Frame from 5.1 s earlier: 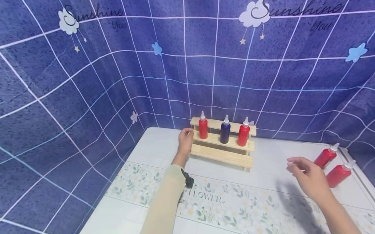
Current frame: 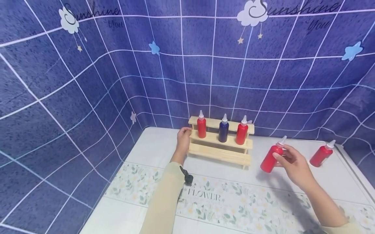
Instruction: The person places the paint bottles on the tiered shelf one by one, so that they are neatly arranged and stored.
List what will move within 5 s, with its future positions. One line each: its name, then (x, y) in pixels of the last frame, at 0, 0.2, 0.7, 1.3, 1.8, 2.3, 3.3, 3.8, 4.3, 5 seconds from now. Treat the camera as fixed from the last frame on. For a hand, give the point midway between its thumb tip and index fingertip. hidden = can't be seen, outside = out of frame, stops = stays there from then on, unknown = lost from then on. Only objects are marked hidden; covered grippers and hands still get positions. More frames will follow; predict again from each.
red paint bottle with white nozzle: (272, 158) (270, 157) (261, 157) (250, 154) (242, 151) stops
right hand: (271, 151) (270, 150) (260, 150) (248, 149) (241, 146) (239, 144) (237, 146) (237, 146) (237, 148) (244, 154)

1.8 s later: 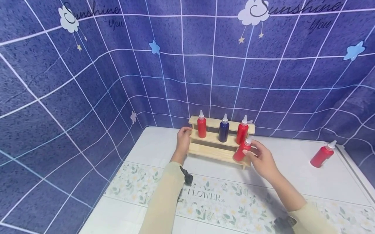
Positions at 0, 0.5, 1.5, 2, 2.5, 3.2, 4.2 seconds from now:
right hand: (241, 146) (239, 144) (237, 146) (238, 146) (238, 148) (244, 154) (282, 137)

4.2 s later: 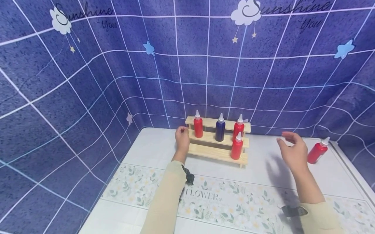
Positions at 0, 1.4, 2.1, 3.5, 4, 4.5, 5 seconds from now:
red paint bottle with white nozzle: (318, 151) (318, 151) (319, 150) (302, 149) (295, 149) (289, 147) (281, 146)
right hand: (277, 135) (320, 139) (316, 146) (303, 144) (295, 144) (289, 141) (280, 140)

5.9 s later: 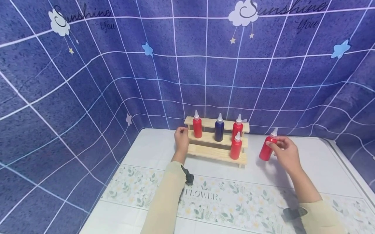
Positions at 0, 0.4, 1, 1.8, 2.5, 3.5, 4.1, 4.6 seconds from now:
red paint bottle with white nozzle: (268, 147) (262, 148) (255, 150) (247, 154) (237, 158) (218, 150) (217, 143) (217, 141)
right hand: (267, 141) (261, 142) (254, 145) (245, 149) (234, 153) (214, 148) (213, 142) (214, 142)

